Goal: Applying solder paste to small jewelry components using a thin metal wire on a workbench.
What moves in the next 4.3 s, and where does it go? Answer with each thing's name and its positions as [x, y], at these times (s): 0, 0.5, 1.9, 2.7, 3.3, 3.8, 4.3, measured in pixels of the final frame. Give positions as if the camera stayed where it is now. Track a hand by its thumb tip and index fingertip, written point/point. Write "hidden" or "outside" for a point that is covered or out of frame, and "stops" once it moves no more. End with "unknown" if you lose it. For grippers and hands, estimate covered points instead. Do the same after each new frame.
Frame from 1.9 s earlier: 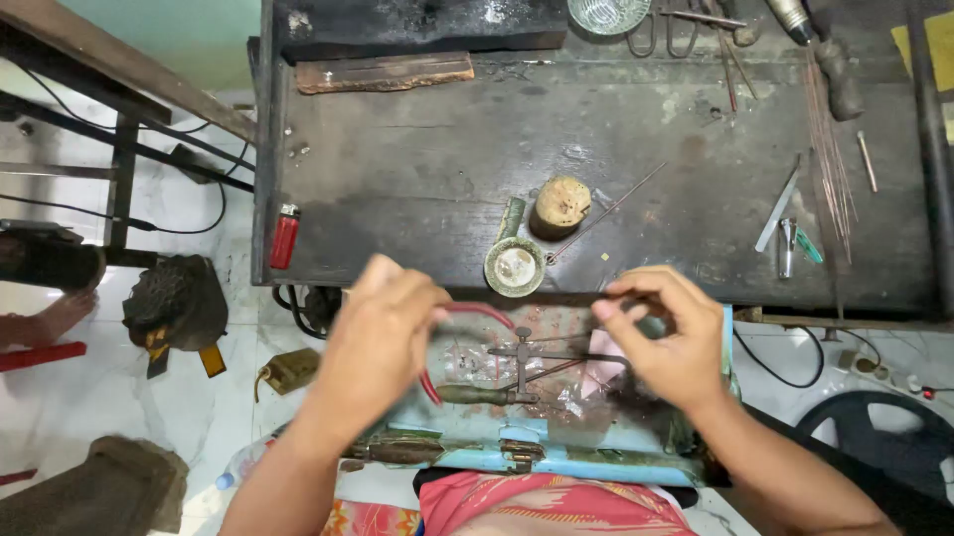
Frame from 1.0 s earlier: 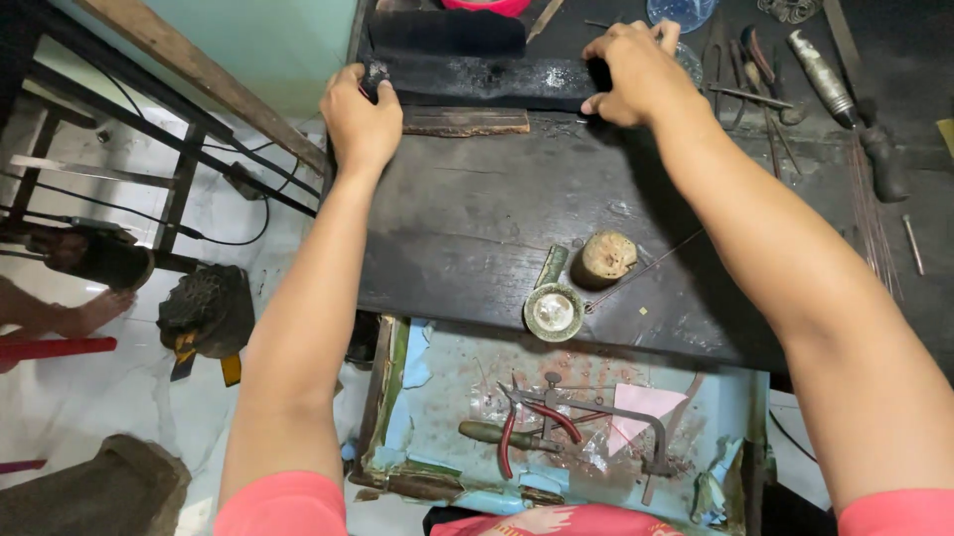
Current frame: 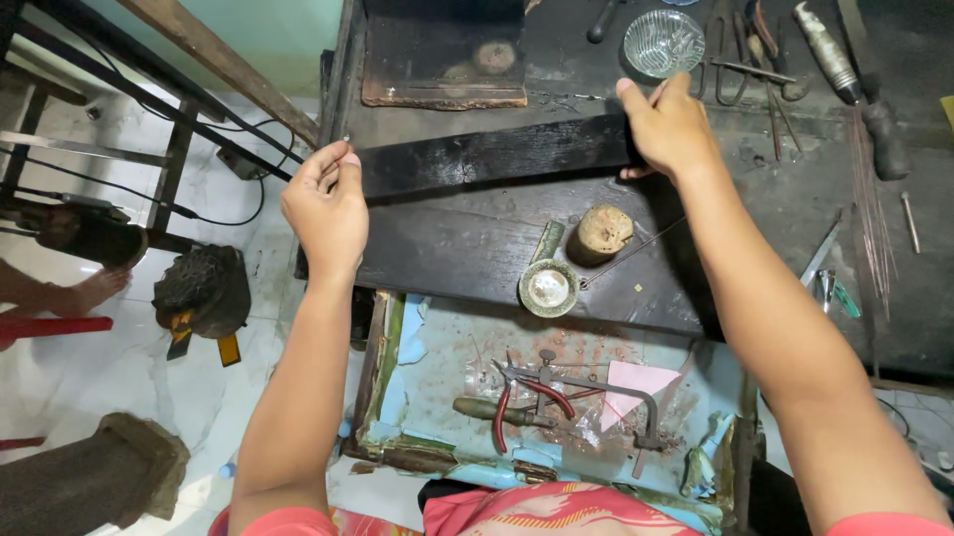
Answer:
long copper rod: [644, 247] [644, 247] [703, 209] [469, 168] [488, 165] stops
left hand: [348, 157]/[347, 145] [359, 167]/[360, 158] [370, 176]/[374, 164] [424, 178]/[428, 171] [406, 173]/[410, 175] [404, 177]/[409, 180] [405, 181]/[406, 183]
right hand: [621, 77]/[652, 103] [615, 90]/[654, 107] [773, 186]/[766, 187] [517, 161]/[517, 161] [574, 148]/[565, 139] [577, 159]/[576, 156] [572, 160]/[573, 161]

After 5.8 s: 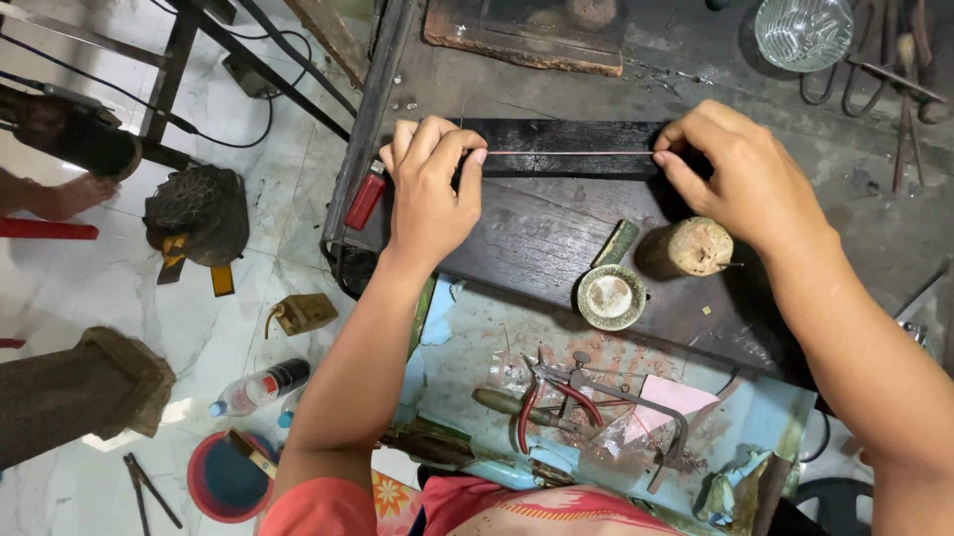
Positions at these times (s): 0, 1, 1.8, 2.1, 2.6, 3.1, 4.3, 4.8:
long copper rod: [568, 152] [571, 154] [574, 151] [574, 153] [587, 153] [614, 145] [712, 221] [655, 205]
left hand: [477, 152]/[482, 153] [483, 155]/[487, 155] [462, 143]/[470, 136] [469, 148]/[474, 140] [500, 157]/[505, 151] [512, 176]/[518, 180] [577, 257]/[603, 231] [572, 279]/[587, 270]
right hand: [666, 159]/[670, 148] [668, 159]/[667, 154] [865, 253]/[881, 253] [834, 355]/[839, 359] [763, 383]/[768, 379] [664, 396]/[669, 384] [657, 354]/[650, 374] [639, 327]/[640, 336]

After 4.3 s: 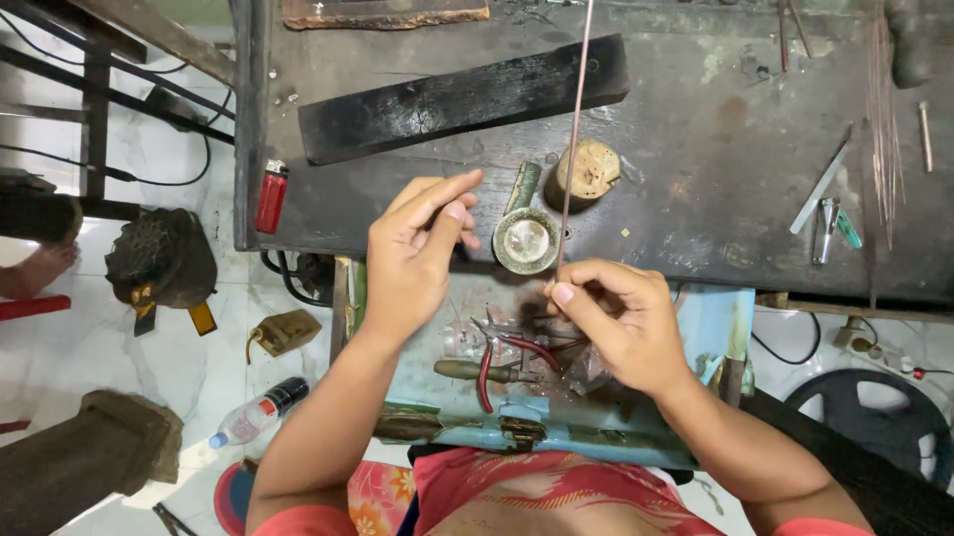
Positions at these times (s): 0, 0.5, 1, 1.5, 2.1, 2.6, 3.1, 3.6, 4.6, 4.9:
long copper rod: [574, 137] [543, 138] [543, 165] stops
short thin applicator wire with red grip: hidden hidden [488, 230] [504, 228] [508, 224] [507, 228] [518, 240] [524, 247] stops
left hand: [460, 205]/[477, 174] [470, 229]/[482, 217] [466, 225]/[476, 218] [482, 231]/[491, 229] [490, 227]/[493, 228] [494, 229]/[497, 230] [498, 238]/[502, 241] [506, 246]/[508, 247] stops
right hand: [555, 282]/[553, 302] [556, 263]/[557, 271] [569, 269]/[564, 279] stops

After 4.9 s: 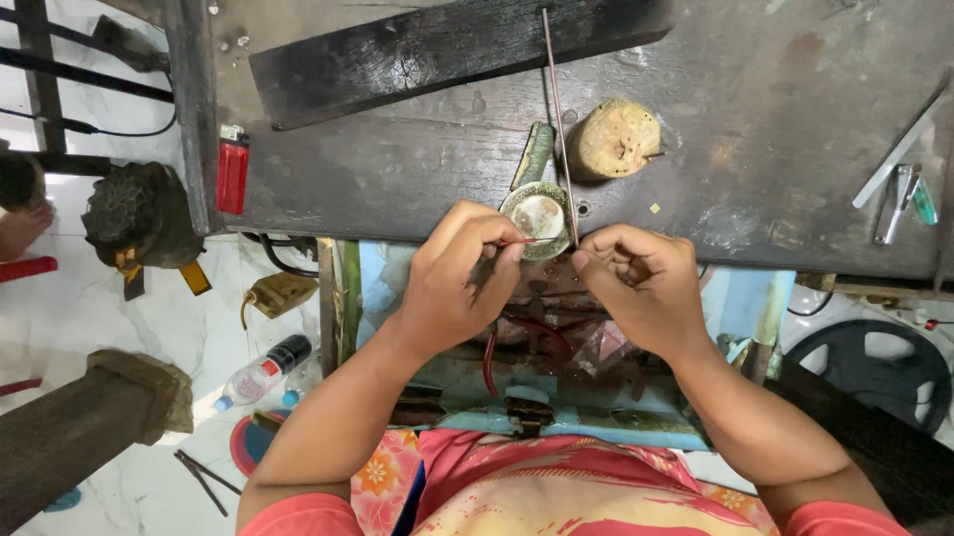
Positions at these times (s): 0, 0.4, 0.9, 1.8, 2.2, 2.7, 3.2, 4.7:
short thin applicator wire with red grip: [538, 240] [521, 221] [519, 216] [535, 241] [537, 241] [537, 240] [541, 233] [525, 218]
left hand: [516, 243]/[519, 243] [499, 226]/[502, 226] [503, 218]/[508, 219] [514, 241]/[519, 242] [515, 241]/[519, 244] [516, 243]/[518, 242] [515, 238]/[519, 236] [508, 220]/[510, 220]

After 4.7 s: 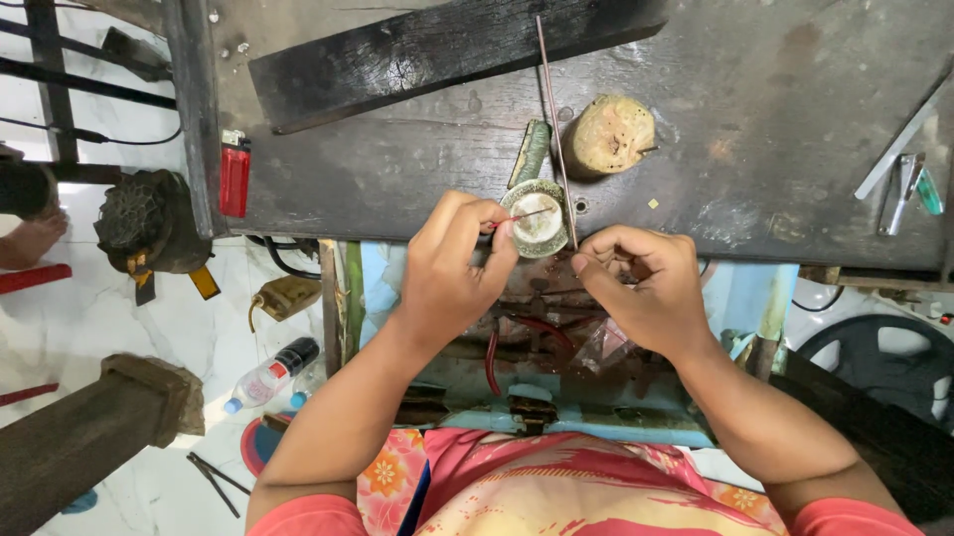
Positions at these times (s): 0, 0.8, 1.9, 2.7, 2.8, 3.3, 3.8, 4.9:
long copper rod: [556, 132] [558, 138] [558, 139] [599, 79] stops
short thin applicator wire with red grip: [522, 216] [530, 235] [534, 230] [523, 185] [520, 188] [545, 197] [546, 195] [526, 194]
left hand: [505, 218]/[507, 218] [511, 235]/[513, 238] [513, 233]/[516, 231] [533, 181]/[528, 184] [527, 183]/[523, 186] [541, 190]/[540, 194] [541, 190]/[542, 194] [505, 185]/[501, 190]
right hand: [585, 261]/[587, 272] [586, 265]/[586, 276] [583, 266]/[586, 279] [600, 227]/[601, 244] [602, 222]/[606, 245] [604, 228]/[611, 254] [606, 232]/[611, 258] [606, 235]/[615, 261]

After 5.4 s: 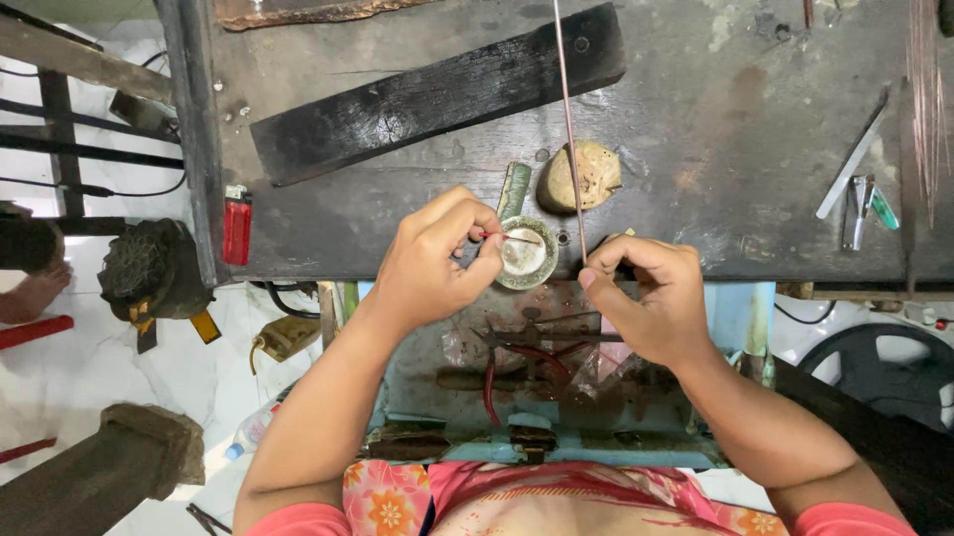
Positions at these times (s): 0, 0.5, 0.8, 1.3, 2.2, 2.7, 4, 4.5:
long copper rod: [569, 128] [567, 150] stops
short thin applicator wire with red grip: [511, 238] [515, 247] [528, 249] [532, 251] [532, 254] [514, 241] stops
left hand: [501, 233]/[496, 235] [513, 244]/[516, 247] [521, 248]/[521, 248] [523, 248]/[525, 251] [525, 249]/[526, 255] [501, 236]/[506, 242] [496, 242]/[494, 244] [497, 244]/[494, 246]
right hand: [583, 267]/[596, 292] [586, 282]/[598, 303] [584, 282]/[598, 308] stops

